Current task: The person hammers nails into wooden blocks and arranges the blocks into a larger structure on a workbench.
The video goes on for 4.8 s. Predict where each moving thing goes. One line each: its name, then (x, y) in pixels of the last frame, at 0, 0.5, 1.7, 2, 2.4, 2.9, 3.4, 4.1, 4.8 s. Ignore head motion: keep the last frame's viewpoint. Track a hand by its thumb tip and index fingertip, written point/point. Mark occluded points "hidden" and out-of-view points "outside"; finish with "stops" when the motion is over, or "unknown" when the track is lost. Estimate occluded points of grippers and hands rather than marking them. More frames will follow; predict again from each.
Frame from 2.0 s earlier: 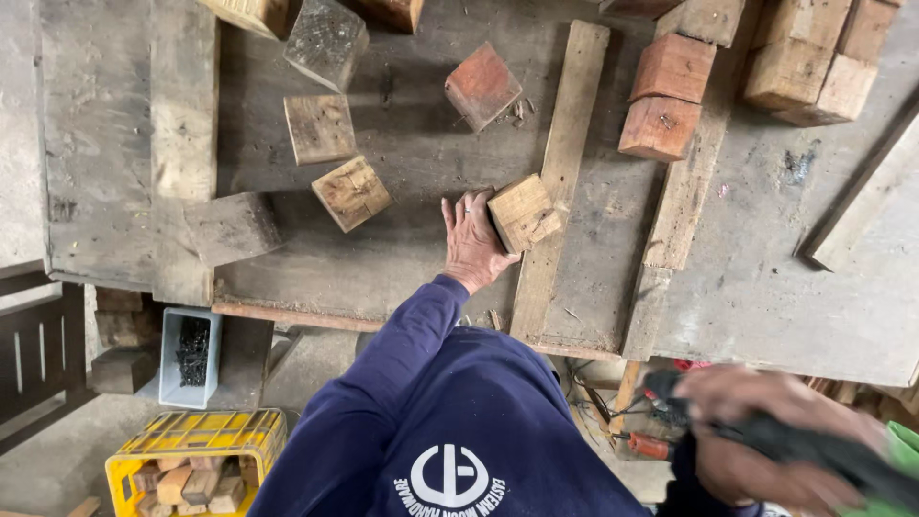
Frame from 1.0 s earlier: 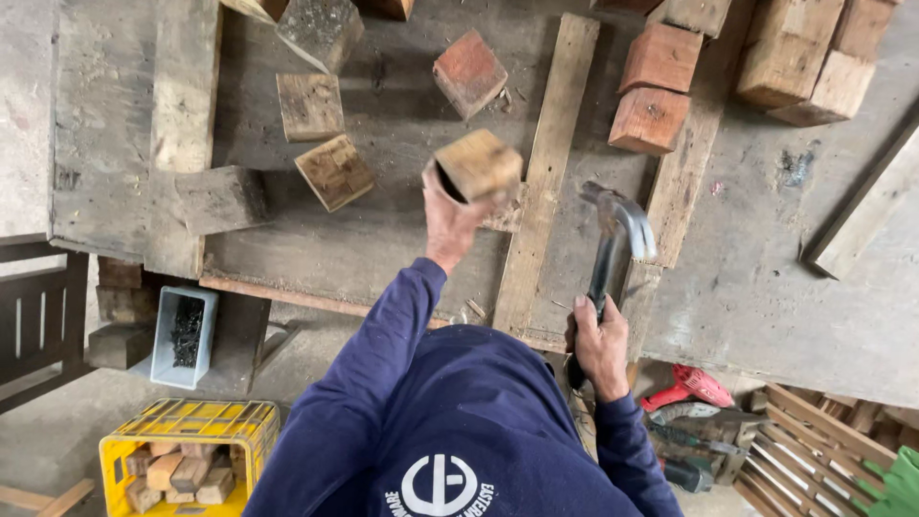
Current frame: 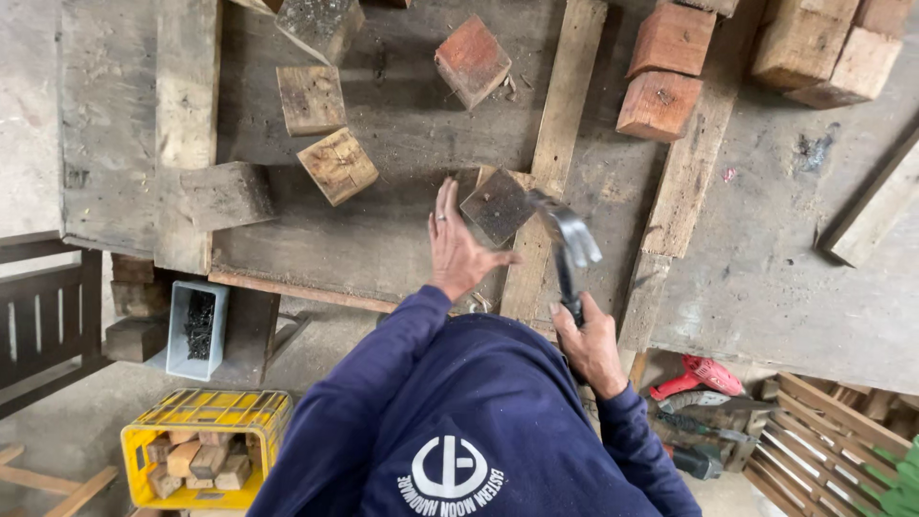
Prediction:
claw hammer with black grip: (564, 273) (765, 417) (636, 250) (586, 270) (548, 264) (627, 230) (626, 248) stops
tan wooden block with a dark end: (498, 207) (520, 204) (521, 201) (517, 205) (504, 203) (640, 152) (781, 177) outside outside
left hand: (517, 256)/(451, 187) (502, 245)/(509, 172) (505, 249)/(506, 167) (501, 248)/(500, 166) (498, 246)/(489, 164) (620, 200)/(616, 126) (733, 191)/(791, 133) (739, 115)/(755, 89) (757, 89)/(770, 64)
right hand: (558, 309)/(566, 317) (701, 405)/(656, 356) (620, 292)/(607, 302) (571, 290)/(572, 288) (552, 285)/(554, 294) (646, 255)/(667, 248) (736, 208)/(814, 170) (906, 21)/outside outside

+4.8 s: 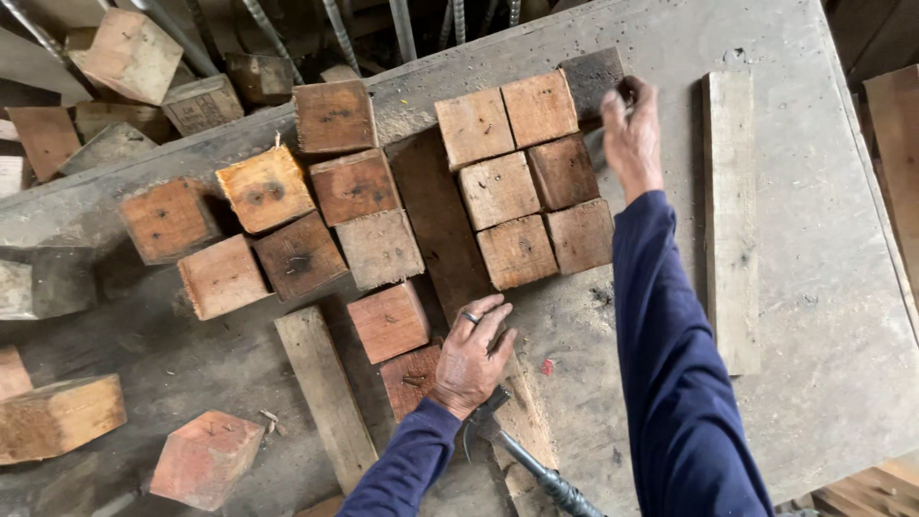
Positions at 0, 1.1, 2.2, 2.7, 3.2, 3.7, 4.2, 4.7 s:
tan wooden block with a dark end: (592, 85) (636, 127) (592, 76) (617, 87) (598, 138) stops
left hand: (513, 335)/(508, 305) (510, 323)/(502, 301) (514, 325)/(507, 304) (529, 346)/(523, 328) (475, 358)/(466, 333) (260, 350)/(217, 333) (269, 428)/(220, 407) outside
right hand: (610, 90)/(633, 76) (649, 138)/(675, 108) (582, 105)/(629, 64) (590, 101)/(613, 66) (511, 208)/(524, 182) (361, 415)/(347, 393) (373, 379)/(376, 365) (395, 365)/(399, 357)

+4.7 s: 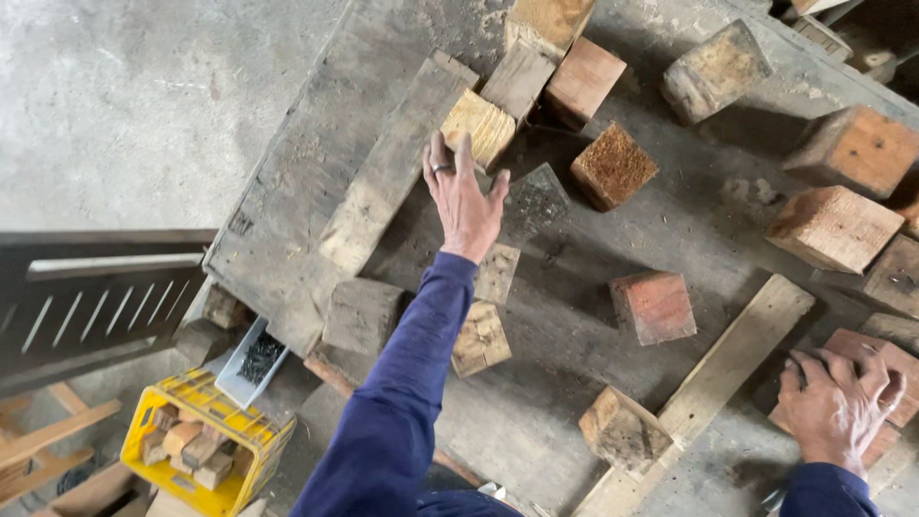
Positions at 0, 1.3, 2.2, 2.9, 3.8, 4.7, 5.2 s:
pinkish-brown wooden block: (584, 80) (733, 283) outside outside outside outside outside
left hand: (506, 178)/(468, 135) (714, 301)/(696, 229) outside outside outside outside outside
right hand: (795, 369)/(799, 365) (810, 332)/(727, 282) outside outside outside outside outside

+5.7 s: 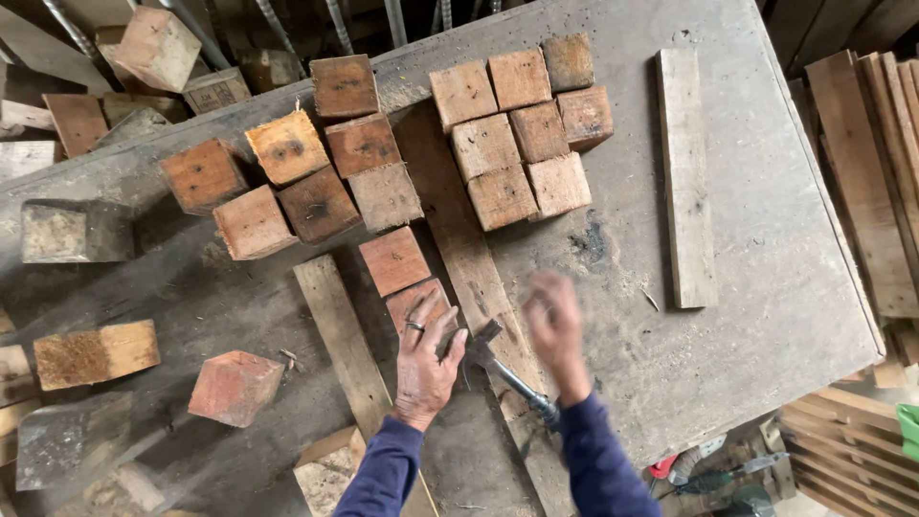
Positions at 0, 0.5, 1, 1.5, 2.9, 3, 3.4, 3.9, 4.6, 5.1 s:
weathered grey-yellow wooden block: (76, 231) (76, 231) (76, 231) (76, 231) (76, 231) (76, 231) (76, 231) (76, 231) (85, 266) (34, 456)
left hand: (466, 330)/(457, 308) (569, 195)/(541, 152) (564, 177)/(541, 139) (562, 176)/(540, 138) (387, 382)/(393, 367) (331, 438)/(338, 421) (101, 494)/(96, 475) (125, 440)/(83, 422) (26, 289)/(95, 265) (83, 487)/(11, 427)
right hand: (534, 292)/(528, 288) (604, 127)/(602, 132) (599, 131)/(615, 116) (588, 140)/(597, 120) (430, 399)/(416, 386) (387, 437)/(373, 429) (183, 493)/(175, 485) (186, 400)/(183, 386) (189, 398)/(187, 384) (123, 475)/(157, 387)

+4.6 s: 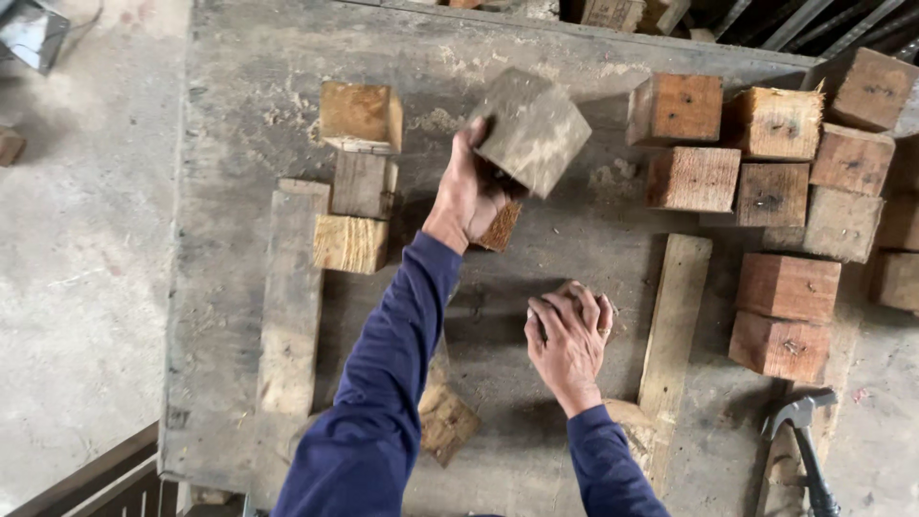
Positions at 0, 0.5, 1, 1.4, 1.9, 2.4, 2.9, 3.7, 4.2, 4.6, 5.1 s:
claw hammer with black grip: (808, 462) (808, 462) (808, 462) (808, 462) (808, 462) (808, 462) (808, 462) (779, 497) outside outside outside
weathered grey-yellow wooden block: (528, 132) (564, 355) outside outside outside outside outside outside outside outside (647, 514)
left hand: (480, 125)/(497, 122) (562, 404)/(526, 306) outside outside outside outside outside outside/(598, 512) outside/(597, 486) outside/(608, 479) outside/(611, 473)
right hand: (531, 315)/(533, 301) (615, 420)/(646, 343) outside/(835, 505) outside outside outside outside outside outside outside outside

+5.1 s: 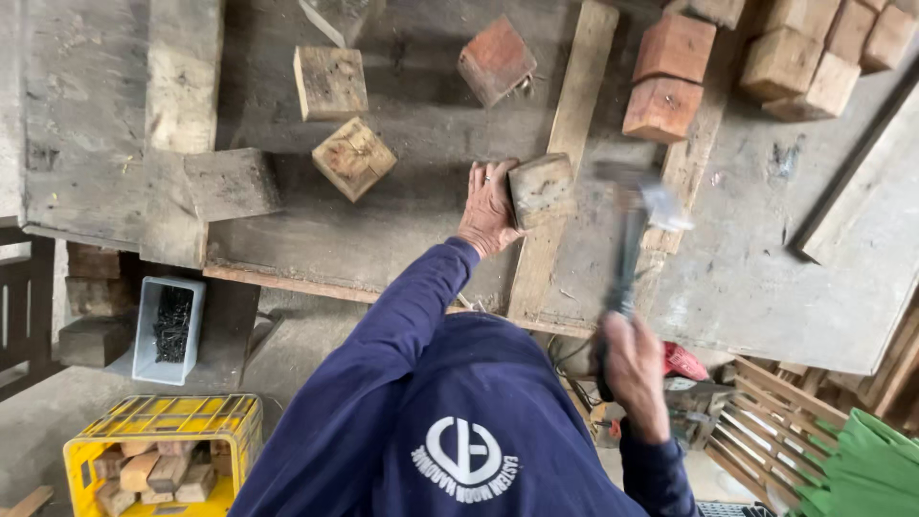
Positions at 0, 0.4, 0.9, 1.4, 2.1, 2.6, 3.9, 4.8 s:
claw hammer with black grip: (626, 266) (581, 259) (568, 267) (555, 285) (690, 262) (706, 248) stops
weathered grey-yellow wooden block: (543, 190) (540, 188) (531, 193) (523, 208) (548, 184) (723, 264) (830, 123) (830, 123)
left hand: (541, 230)/(513, 158) (537, 228)/(511, 157) (527, 234)/(503, 159) (527, 239)/(504, 169) (608, 236)/(581, 162) (802, 266)/(859, 203) (702, 157)/(695, 137) outside
right hand: (615, 312)/(601, 322) (581, 307)/(576, 317) (574, 320)/(571, 322) (558, 324)/(558, 326) (691, 298)/(705, 304) (799, 280)/(874, 232) (804, 154)/(814, 145) outside

